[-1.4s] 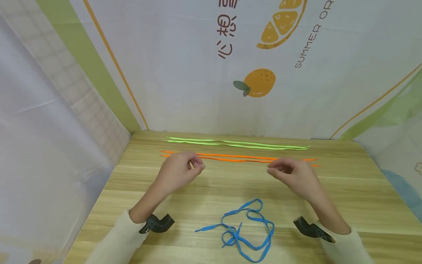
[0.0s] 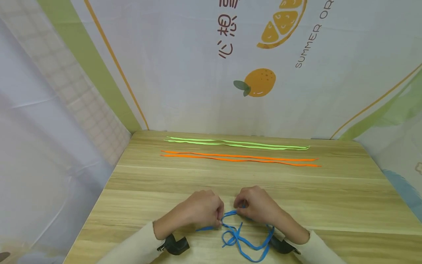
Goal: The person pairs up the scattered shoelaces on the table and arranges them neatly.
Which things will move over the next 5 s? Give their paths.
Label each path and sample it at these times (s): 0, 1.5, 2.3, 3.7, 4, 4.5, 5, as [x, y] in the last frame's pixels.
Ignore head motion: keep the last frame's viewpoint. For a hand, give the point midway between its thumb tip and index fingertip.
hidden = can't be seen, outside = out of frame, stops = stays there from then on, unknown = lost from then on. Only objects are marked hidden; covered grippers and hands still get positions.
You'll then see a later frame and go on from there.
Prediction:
blue shoelace: [231, 213] [243, 211] [254, 194] [268, 171] [263, 164] [262, 160] [262, 159]
left hand: [216, 226] [239, 212] [235, 212] [209, 192] [196, 178] [186, 170] [176, 166]
right hand: [233, 211] [249, 194] [320, 148] [336, 149] [341, 149] [347, 149] [351, 152]

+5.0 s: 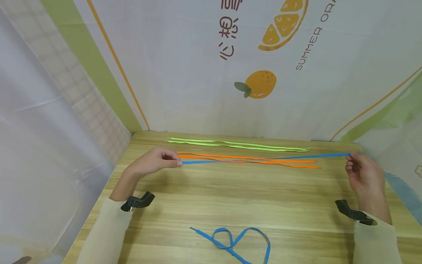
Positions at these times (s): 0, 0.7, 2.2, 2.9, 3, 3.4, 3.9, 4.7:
blue shoelace: [262, 160] [261, 157] [253, 153] [253, 159] [253, 160] [251, 164] [249, 169] [245, 173]
left hand: [177, 167] [166, 161] [155, 148] [157, 155] [157, 158] [157, 162] [161, 166] [163, 170]
right hand: [350, 154] [356, 154] [348, 156] [343, 162] [342, 163] [336, 166] [326, 169] [317, 175]

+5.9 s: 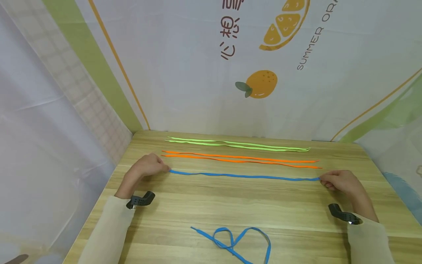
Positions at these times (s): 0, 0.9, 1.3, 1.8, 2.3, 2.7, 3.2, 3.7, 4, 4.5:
blue shoelace: [266, 237] [266, 237] [266, 237] [266, 237] [266, 237] [266, 237] [221, 244] [224, 244] [228, 248] [228, 249]
left hand: [161, 171] [165, 159] [178, 158] [201, 175] [217, 205] [206, 226] [196, 230] stops
right hand: [319, 180] [324, 166] [307, 163] [282, 178] [245, 213] [232, 247] [229, 252] [230, 249] stops

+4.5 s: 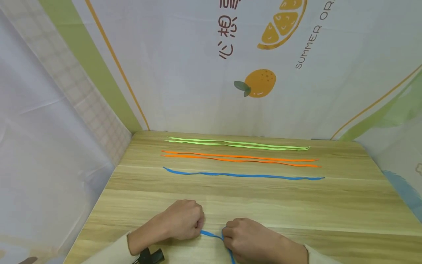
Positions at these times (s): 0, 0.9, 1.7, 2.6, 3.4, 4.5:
blue shoelace: [228, 248] [234, 248] [243, 209] [246, 178] [243, 180] [242, 181]
left hand: [193, 230] [183, 211] [156, 188] [147, 174] [154, 177] [160, 177]
right hand: [229, 247] [268, 211] [334, 182] [340, 183] [327, 182] [321, 180]

